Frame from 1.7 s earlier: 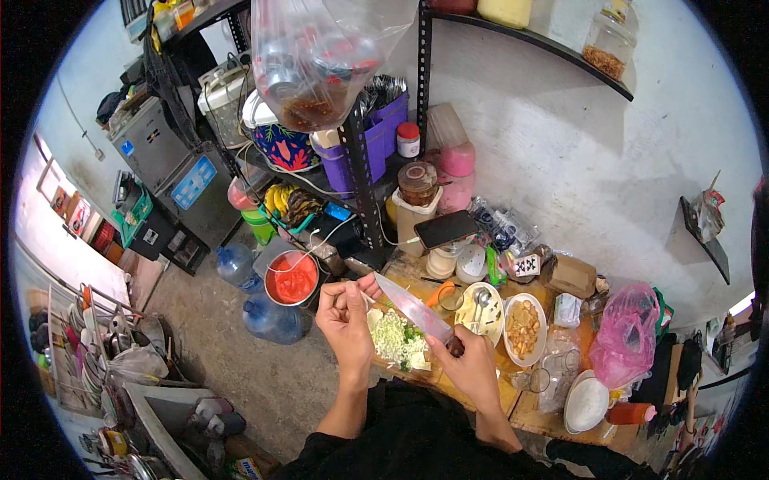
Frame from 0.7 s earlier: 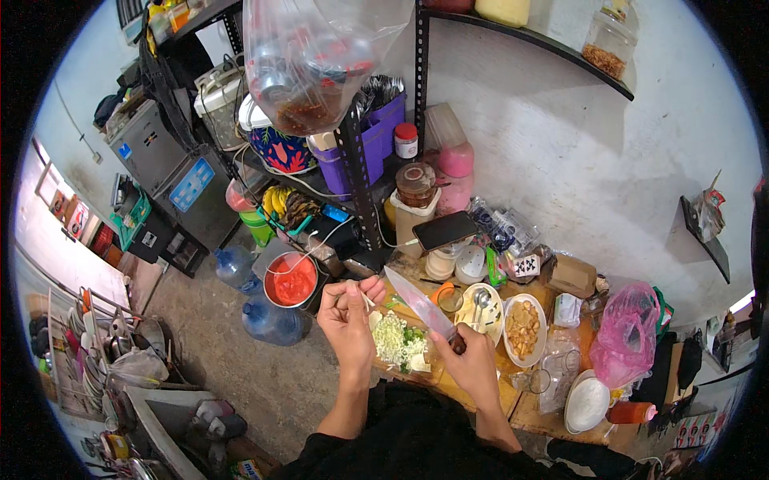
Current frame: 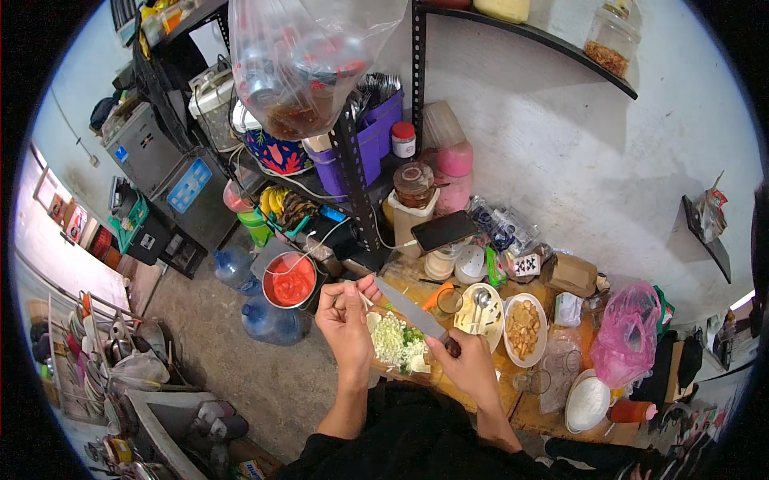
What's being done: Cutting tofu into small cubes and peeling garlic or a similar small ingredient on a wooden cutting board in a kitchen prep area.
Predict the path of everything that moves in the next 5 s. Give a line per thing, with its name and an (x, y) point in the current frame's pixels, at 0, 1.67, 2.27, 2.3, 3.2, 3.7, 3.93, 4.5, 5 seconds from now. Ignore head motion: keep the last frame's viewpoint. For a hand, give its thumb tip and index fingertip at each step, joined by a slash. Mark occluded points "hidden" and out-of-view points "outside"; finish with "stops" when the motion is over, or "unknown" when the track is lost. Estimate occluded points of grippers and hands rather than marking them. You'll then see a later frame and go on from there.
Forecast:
kitchen knife with dark handle: (419, 318) (425, 327) (423, 327) (423, 327) (475, 313) (509, 334) (502, 345) (493, 338) (497, 335)
small pale strip of cabbage: (365, 300) hidden hidden hidden hidden hidden (471, 335) (482, 329) (491, 324)
left hand: (349, 287)/(354, 286) (368, 297)/(367, 308) (357, 310)/(354, 326) (356, 310)/(354, 326) (394, 317)/(402, 315) (457, 330)/(460, 323) (468, 330)/(472, 325) (484, 322)/(487, 324) (492, 323)/(494, 319)
right hand: (433, 339)/(448, 349) (438, 349)/(466, 352) (441, 346)/(472, 344) (441, 346)/(471, 343) (478, 338)/(494, 345) (513, 342)/(506, 361) (510, 356)/(489, 379) (499, 361)/(472, 384) (502, 359)/(476, 382)

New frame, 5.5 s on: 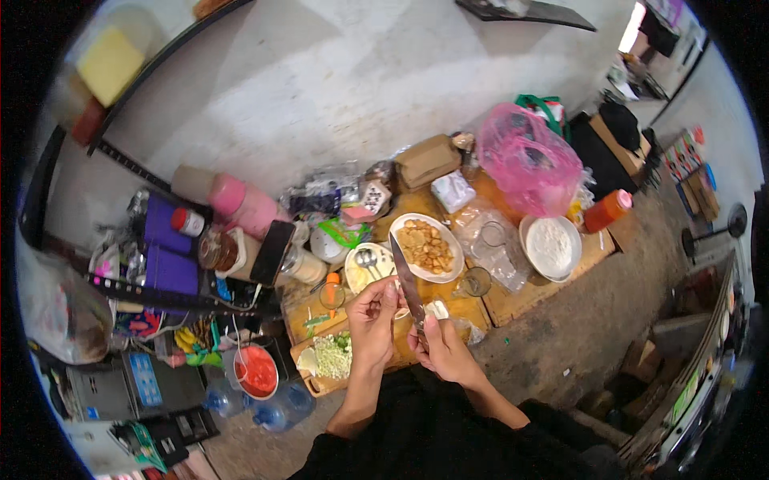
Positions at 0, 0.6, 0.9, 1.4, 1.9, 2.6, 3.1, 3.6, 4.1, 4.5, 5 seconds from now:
kitchen knife with dark handle: (410, 292) (545, 271) (599, 254) (637, 240) (639, 240) (639, 247) (643, 254) (647, 257) (647, 257) (645, 262) (645, 262)
small pale strip of cabbage: (398, 286) (537, 261) (600, 245) hidden hidden hidden hidden hidden hidden hidden (638, 254)
left hand: (394, 290)/(398, 281) (532, 262)/(534, 262) (600, 247)/(600, 251) (640, 230)/(638, 234) (645, 229)/(644, 233) (644, 238)/(644, 244) (647, 244)/(647, 250) (649, 253)/(647, 257) (644, 253)/(641, 254) (650, 259)/(648, 258) (640, 253)/(639, 250)
right hand: (432, 314)/(416, 344) (563, 303)/(523, 326) (616, 286)/(578, 307) (647, 266)/(619, 284) (650, 266)/(623, 281) (650, 274)/(622, 295) (652, 280)/(626, 300) (658, 287)/(630, 308) stops

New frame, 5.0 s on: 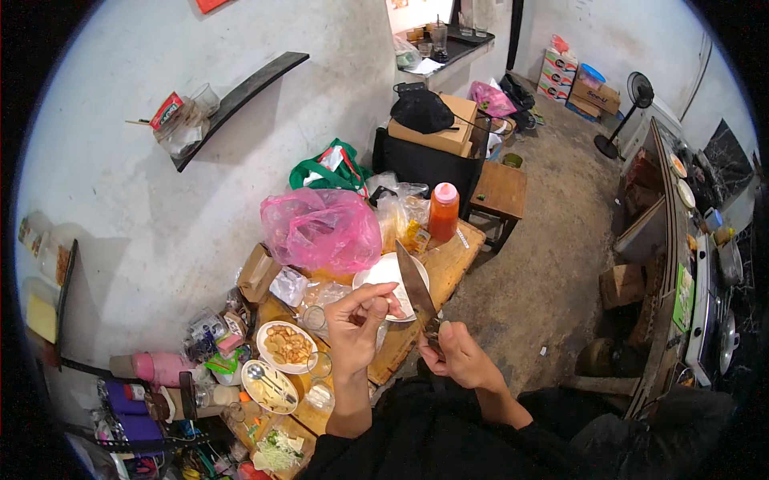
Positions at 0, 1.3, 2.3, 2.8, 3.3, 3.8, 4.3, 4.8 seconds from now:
kitchen knife with dark handle: (419, 295) (351, 319) (331, 301) (330, 298) (332, 300) (327, 305) (322, 305) (318, 306)
small pale strip of cabbage: (387, 300) (328, 339) (314, 311) (312, 305) (310, 301) (310, 304) stops
left hand: (385, 300)/(391, 292) (343, 339)/(331, 328) (317, 309)/(313, 299) (320, 305)/(312, 299) (310, 305)/(300, 285) (313, 312)/(308, 301) (313, 316)/(312, 307) (312, 317)/(311, 310)
right hand: (445, 324)/(435, 357) (379, 332)/(385, 363) (355, 311)/(377, 342) (354, 309)/(375, 341) (354, 312)/(373, 347) (348, 319)/(365, 351) (344, 319)/(359, 349) (338, 321)/(354, 347)

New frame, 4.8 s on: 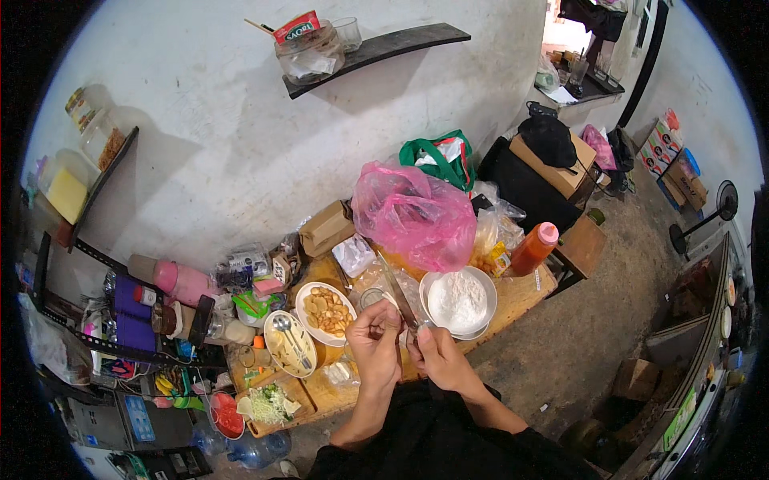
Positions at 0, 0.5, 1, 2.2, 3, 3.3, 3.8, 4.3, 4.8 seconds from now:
kitchen knife with dark handle: (402, 304) (396, 301) (395, 299) (293, 327) (288, 350) (281, 375) (312, 394) (331, 394) (334, 395)
small pale strip of cabbage: (390, 301) (385, 299) hidden (269, 353) hidden hidden hidden hidden hidden
left hand: (391, 312)/(391, 303) (389, 306)/(393, 301) (389, 305)/(392, 301) (267, 356)/(271, 353) (308, 387)/(304, 379) (306, 416)/(291, 409) (307, 411)/(291, 404) (307, 404)/(292, 396) (306, 403)/(294, 395)
right hand: (420, 329)/(419, 356) (414, 324)/(409, 345) (411, 320)/(408, 341) (306, 341)/(322, 370) (298, 356)/(313, 381) (292, 376)/(314, 394) (320, 394)/(342, 404) (336, 397)/(362, 402) (337, 399)/(363, 401)

